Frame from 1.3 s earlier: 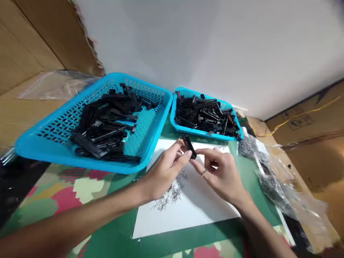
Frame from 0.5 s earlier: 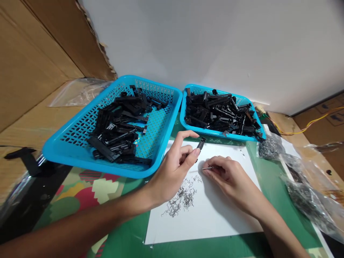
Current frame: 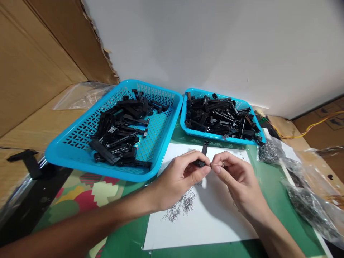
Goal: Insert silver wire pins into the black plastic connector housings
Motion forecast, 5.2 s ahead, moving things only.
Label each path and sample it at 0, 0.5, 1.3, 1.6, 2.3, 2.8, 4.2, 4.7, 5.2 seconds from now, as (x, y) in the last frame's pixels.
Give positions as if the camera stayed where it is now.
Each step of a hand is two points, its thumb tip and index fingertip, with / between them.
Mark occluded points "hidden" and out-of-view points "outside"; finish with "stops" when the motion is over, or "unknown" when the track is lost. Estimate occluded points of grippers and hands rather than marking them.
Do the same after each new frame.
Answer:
black plastic connector housing: (203, 154) (202, 153) (212, 156) (215, 160) (217, 162) (216, 163) (203, 168) stops
thin metal pick tool: (221, 166) (226, 173) (238, 194) (230, 200) (229, 200) (231, 189) (222, 156) stops
left hand: (212, 168)/(211, 170) (210, 165)/(206, 170) (209, 167)/(208, 151) (211, 170)/(218, 154) (214, 173)/(221, 154) (209, 167)/(218, 160) (205, 172)/(210, 168) stops
right hand: (214, 165)/(213, 170) (218, 167)/(212, 163) (222, 175)/(219, 178) (218, 178)/(213, 185) (216, 180)/(217, 193) (221, 174)/(214, 174) (214, 159)/(212, 165) (214, 160)/(211, 169) (213, 161)/(210, 171)

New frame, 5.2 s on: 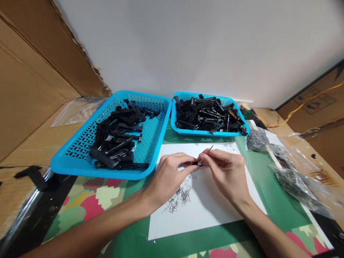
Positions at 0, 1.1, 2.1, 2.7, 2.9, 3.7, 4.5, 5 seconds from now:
black plastic connector housing: (196, 163) (205, 150) (197, 149) (201, 158) (202, 157) (203, 166) stops
thin metal pick tool: (208, 151) (247, 189) (211, 152) (209, 164) (217, 160) (216, 159) (214, 156) (219, 150)
left hand: (198, 166)/(201, 164) (199, 164)/(204, 162) (198, 161)/(201, 168) (201, 168)/(202, 176) (200, 167)/(207, 172) (205, 176)/(208, 173) (203, 173)/(209, 173) (203, 172)/(208, 172)
right hand: (202, 154)/(200, 164) (246, 192)/(246, 198) (200, 156)/(200, 163) (203, 167)/(199, 170) (209, 163)/(210, 169) (210, 160)/(217, 168) (222, 153)/(212, 151) (214, 151)/(215, 157)

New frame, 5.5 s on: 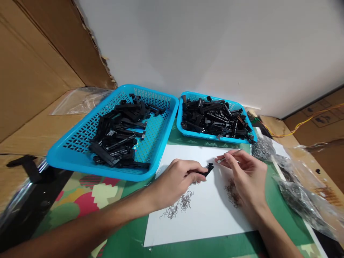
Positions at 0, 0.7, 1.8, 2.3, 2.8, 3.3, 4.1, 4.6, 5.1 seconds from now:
thin metal pick tool: (227, 156) hidden (220, 175) (221, 168) (229, 156) (227, 159) hidden hidden hidden
left hand: (206, 177)/(211, 177) (207, 179)/(213, 177) (209, 179)/(213, 177) (209, 180)/(213, 177) (208, 180)/(215, 177) (204, 177)/(212, 177) (193, 160)/(198, 151) (188, 172)/(191, 179) (189, 158)/(197, 165)
right hand: (225, 155)/(223, 158) (223, 157)/(219, 161) (217, 167)/(215, 170) (218, 170)/(214, 170) (225, 157)/(223, 161) (218, 161)/(218, 165) (228, 125)/(224, 123) (139, 143)/(134, 135) (173, 137)/(172, 134)

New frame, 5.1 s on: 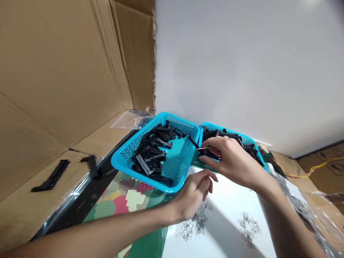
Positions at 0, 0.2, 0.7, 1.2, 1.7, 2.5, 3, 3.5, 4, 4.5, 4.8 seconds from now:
black plastic connector housing: (198, 146) (219, 174) (211, 172) (212, 171) (220, 179) (218, 176) (220, 178) (223, 179) (225, 178) (229, 180) (229, 182)
thin metal pick tool: hidden hidden (223, 198) (234, 192) (246, 186) (242, 188) (235, 191) (247, 196) (251, 206) (243, 211) (243, 210)
left hand: (211, 177)/(217, 186) (212, 169)/(217, 182) (215, 170)/(217, 180) (217, 176)/(218, 175) (226, 190)/(226, 197) (224, 186)/(221, 196) (226, 188)/(223, 197) (227, 188)/(228, 194) (223, 182)/(230, 192) (226, 185)/(228, 172) (226, 187)/(228, 176)
right hand: (203, 156)/(201, 155) (219, 183)/(220, 179) (217, 200)/(220, 204) (219, 204)/(218, 209) (229, 189)/(228, 192) (228, 189)/(225, 190) (228, 191)/(224, 194) (231, 195)/(230, 194) (235, 194)/(236, 195) (229, 196)/(229, 199) (228, 197)/(227, 201)

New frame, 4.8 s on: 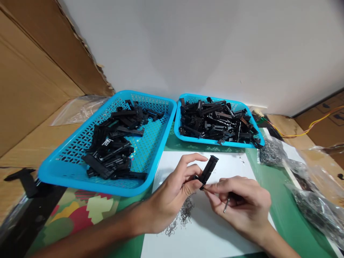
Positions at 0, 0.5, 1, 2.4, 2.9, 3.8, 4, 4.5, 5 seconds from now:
black plastic connector housing: (208, 171) (207, 172) (211, 173) (203, 183) (216, 175) (202, 166) (205, 165) (202, 168) (199, 165)
thin metal pick tool: (227, 203) hidden hidden (218, 168) (256, 153) (232, 177) (237, 169) (225, 170) (213, 171)
left hand: (203, 180)/(208, 162) (197, 173)/(198, 180) (204, 179)/(201, 175) (202, 187)/(202, 188) (203, 184)/(205, 178) (202, 174)/(204, 168) (201, 173)/(203, 169) (202, 174)/(205, 185) (201, 170)/(197, 183)
right hand: (209, 189)/(207, 195) (206, 190)/(200, 185) (219, 178)/(212, 182) (209, 174)/(210, 181) (246, 160)/(239, 163) (233, 183)/(234, 194) (233, 169)/(233, 178) (210, 173)/(209, 179) (208, 170)/(205, 175)

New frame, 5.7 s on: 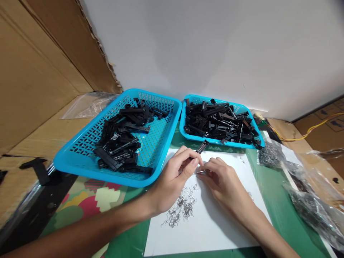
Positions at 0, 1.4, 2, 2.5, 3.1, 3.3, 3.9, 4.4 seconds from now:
black plastic connector housing: (200, 150) (206, 158) (205, 174) stops
thin metal pick tool: (201, 172) (224, 175) (223, 178) (222, 180) (222, 181) (223, 180) (225, 181) (223, 185)
left hand: (200, 159)/(203, 167) (206, 172)/(211, 178) (212, 183)/(211, 178) (211, 182)/(209, 178) (210, 181)/(210, 177) (211, 180)/(212, 174) (211, 179)/(211, 182) (210, 181)/(209, 186)
right hand: (201, 173)/(198, 177) (211, 171)/(209, 175) (214, 169)/(215, 174) (212, 168)/(215, 173) (212, 169)/(217, 175) (213, 169)/(218, 174) (213, 168)/(219, 175) (212, 171)/(217, 179)

